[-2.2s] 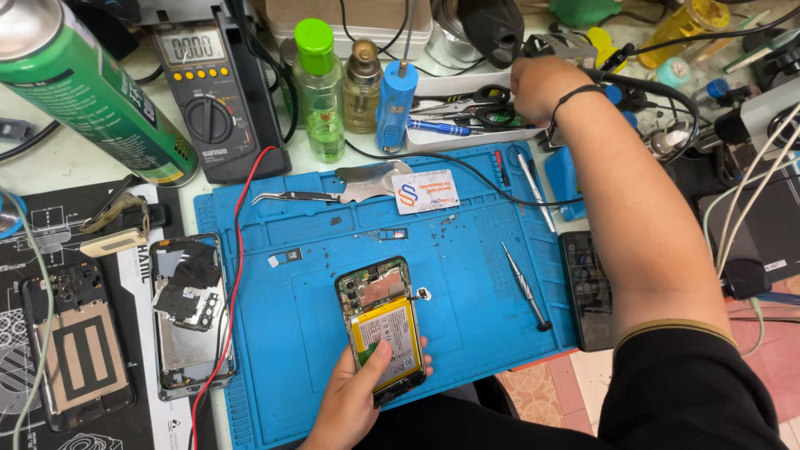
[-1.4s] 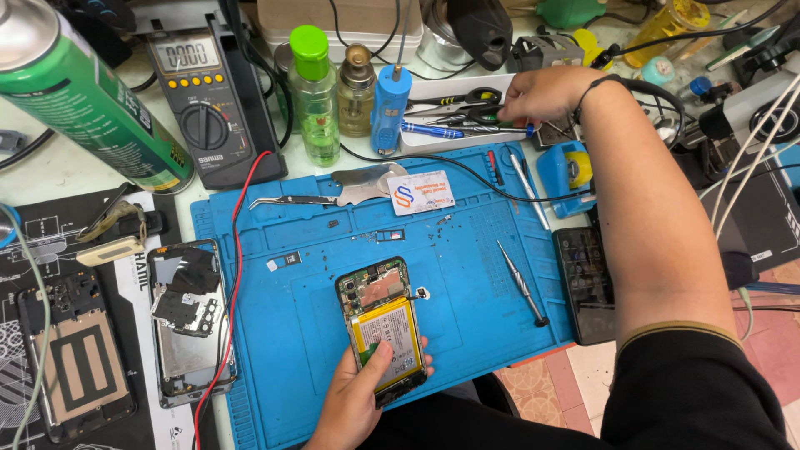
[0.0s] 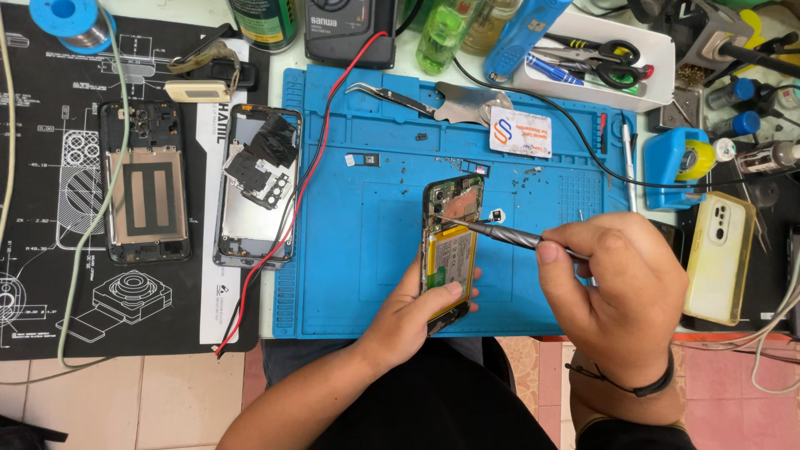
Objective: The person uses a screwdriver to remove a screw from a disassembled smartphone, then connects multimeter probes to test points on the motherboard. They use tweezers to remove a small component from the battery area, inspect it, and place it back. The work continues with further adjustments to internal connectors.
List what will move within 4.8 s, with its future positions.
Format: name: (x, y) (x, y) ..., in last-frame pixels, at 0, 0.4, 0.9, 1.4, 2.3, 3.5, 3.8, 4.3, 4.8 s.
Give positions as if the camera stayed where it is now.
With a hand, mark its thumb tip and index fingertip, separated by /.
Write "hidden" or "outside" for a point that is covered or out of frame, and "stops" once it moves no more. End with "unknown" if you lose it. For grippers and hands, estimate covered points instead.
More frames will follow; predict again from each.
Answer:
opened smartphone with yellow-edged battery: (450, 254) (470, 231) (453, 232) (493, 240) (499, 249) (507, 275) (505, 279) stops
silver precision screwdriver with blue cap: (515, 238) (547, 195) (610, 201) (639, 206) hidden hidden hidden hidden hidden
left hand: (456, 285)/(464, 245) (477, 257)/(480, 214) (455, 255)/(469, 220) (511, 259)/(523, 225) (516, 269)/(530, 245) (516, 302)/(527, 274) (513, 303)/(523, 275) (511, 306)/(521, 281) (508, 308)/(519, 283)
right hand: (548, 238)/(558, 240) (579, 198)/(593, 200) (649, 205)/(652, 216) (680, 207)/(671, 214) (638, 167)/(625, 139) (537, 263)/(542, 243) (533, 262)/(538, 247) (558, 271)/(540, 248) (557, 269)/(537, 254)

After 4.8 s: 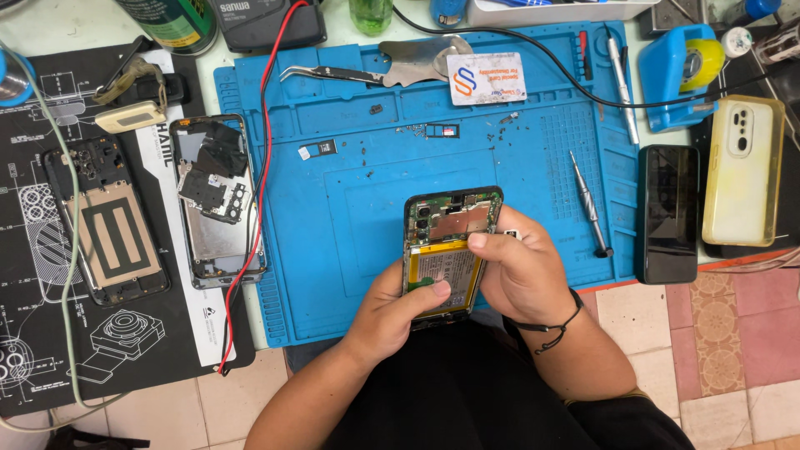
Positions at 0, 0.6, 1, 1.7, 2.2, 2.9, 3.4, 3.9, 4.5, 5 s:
opened smartphone with yellow-edged battery: (448, 255) (447, 255) (455, 259) (420, 232) (414, 258) (426, 265) (412, 264) (412, 264) (422, 274) (420, 276)
left hand: (440, 288)/(452, 256) (438, 289)/(450, 256) (445, 292)/(457, 258) (438, 277)/(445, 251) outside/(364, 421) (227, 409)/(226, 406) (175, 389)/(166, 382) (243, 341)/(224, 319) (467, 331)/(457, 249) (459, 319)/(454, 245)
right hand: (478, 237)/(454, 223) (473, 241)/(452, 223) (448, 254)/(451, 239) (448, 272)/(451, 213) (440, 303)/(401, 235) (447, 312)/(415, 234) (568, 288)/(567, 248) outside (745, 290)/(747, 284) (713, 284)/(721, 283)

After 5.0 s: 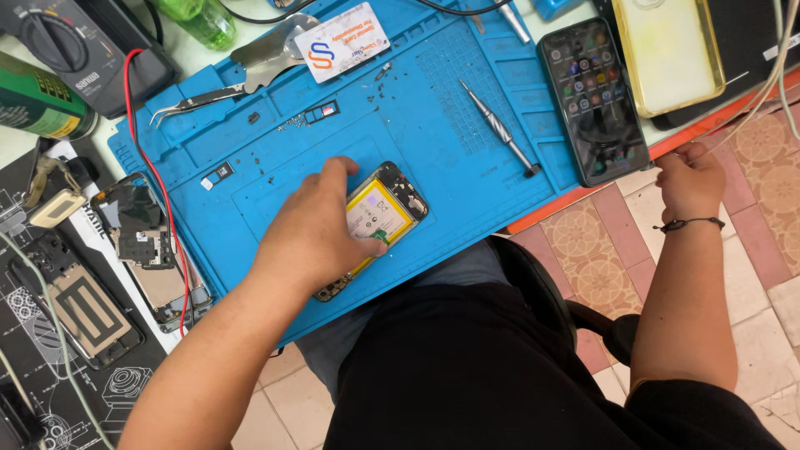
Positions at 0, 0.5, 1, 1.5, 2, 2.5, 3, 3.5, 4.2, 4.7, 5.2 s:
opened smartphone with yellow-edged battery: (365, 229) (311, 213) (346, 232) stops
white test lead with black clip: hidden (612, 220) (537, 250) (542, 255) (545, 291) (517, 248) (519, 283) (487, 294) (424, 283) (405, 277) (356, 249)
white test lead with red clip: hidden (686, 206) (579, 246) (583, 249) (576, 270) (560, 225) (562, 243) (525, 261) (511, 264) (511, 267) (514, 256)
left hand: (379, 249)/(354, 188) (307, 204)/(286, 168) (341, 288)/(334, 258) (397, 355)/(400, 332) (531, 305)/(518, 276) (417, 312)/(407, 279) (418, 301)/(408, 264) (477, 309)/(480, 299) (426, 294)/(431, 293) (417, 280)/(415, 281) (376, 241)/(374, 243)
right hand: (653, 135)/(661, 130) (680, 180)/(675, 182) (590, 229)/(575, 217) (594, 258)/(591, 237) (586, 278)/(580, 260) (576, 230)/(570, 219) (580, 245)/(572, 236) (541, 267)/(533, 253) (525, 270)/(520, 256) (519, 273)/(518, 262) (524, 252)/(519, 253)

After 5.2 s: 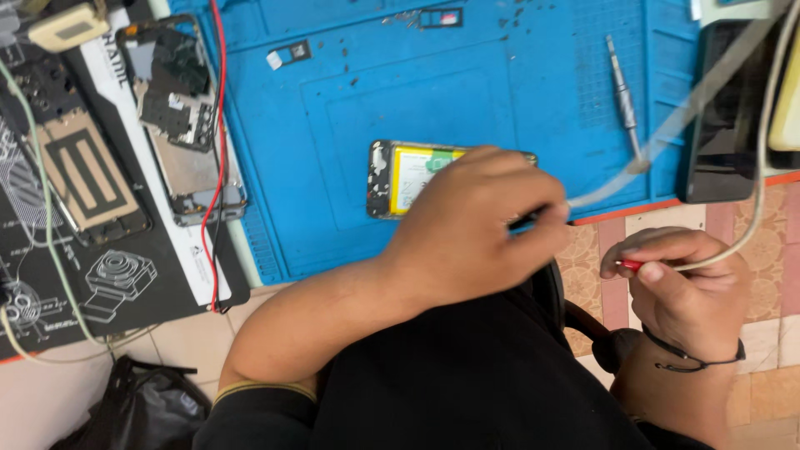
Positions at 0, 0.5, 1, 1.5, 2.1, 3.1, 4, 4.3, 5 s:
opened smartphone with yellow-edged battery: (431, 175) (431, 175) (431, 175) (466, 189) (464, 158) (461, 159) stops
white test lead with black clip: (525, 220) (508, 163) (574, 234) (582, 236) (580, 206) (534, 195) (529, 202) stops
white test lead with red clip: (630, 265) (583, 232) stops
left hand: (562, 220)/(550, 219) (527, 187)/(520, 173) (526, 226)/(521, 183) (460, 230)/(472, 148) (485, 205)/(476, 155) (498, 200)/(486, 157) (496, 204)/(480, 161) stops
right hand: (647, 265)/(637, 264) (620, 247)/(634, 253) (576, 244)/(579, 221) (590, 245)/(592, 228) (572, 213)/(565, 206) (546, 194)/(537, 201) (537, 199)/(527, 206) stops

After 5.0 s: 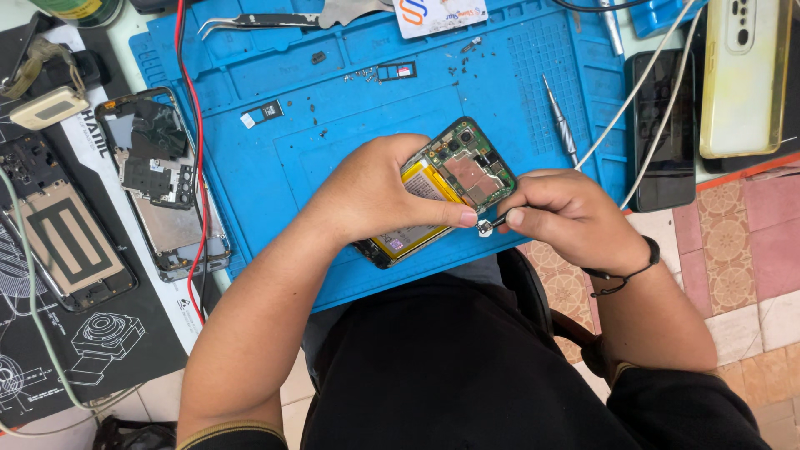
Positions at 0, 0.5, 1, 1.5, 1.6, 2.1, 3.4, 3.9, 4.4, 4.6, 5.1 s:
opened smartphone with yellow-edged battery: (436, 191) (437, 192) (437, 192) (435, 196) (436, 198) (436, 205) (427, 204) (427, 206) (430, 201) stops
white test lead with red clip: hidden hidden hidden (559, 244) (559, 244) (559, 244) (572, 283) (536, 204) (498, 216) stops
left hand: (473, 226)/(455, 187) (473, 225)/(456, 186) (474, 226)/(455, 187) (464, 229)/(450, 189) (463, 229)/(443, 184) (464, 237)/(443, 186) (467, 238)/(436, 187) (467, 245)/(439, 189) (467, 242)/(435, 186) stops
right hand: (510, 215)/(502, 225) (510, 215)/(504, 224) (509, 218)/(503, 225) (585, 228)/(578, 210) (590, 270)/(579, 259) (554, 283)/(548, 272) (600, 289)/(597, 267) (551, 211)/(540, 192) (513, 215)/(510, 212) (507, 216)/(512, 216) (506, 214)/(516, 211)

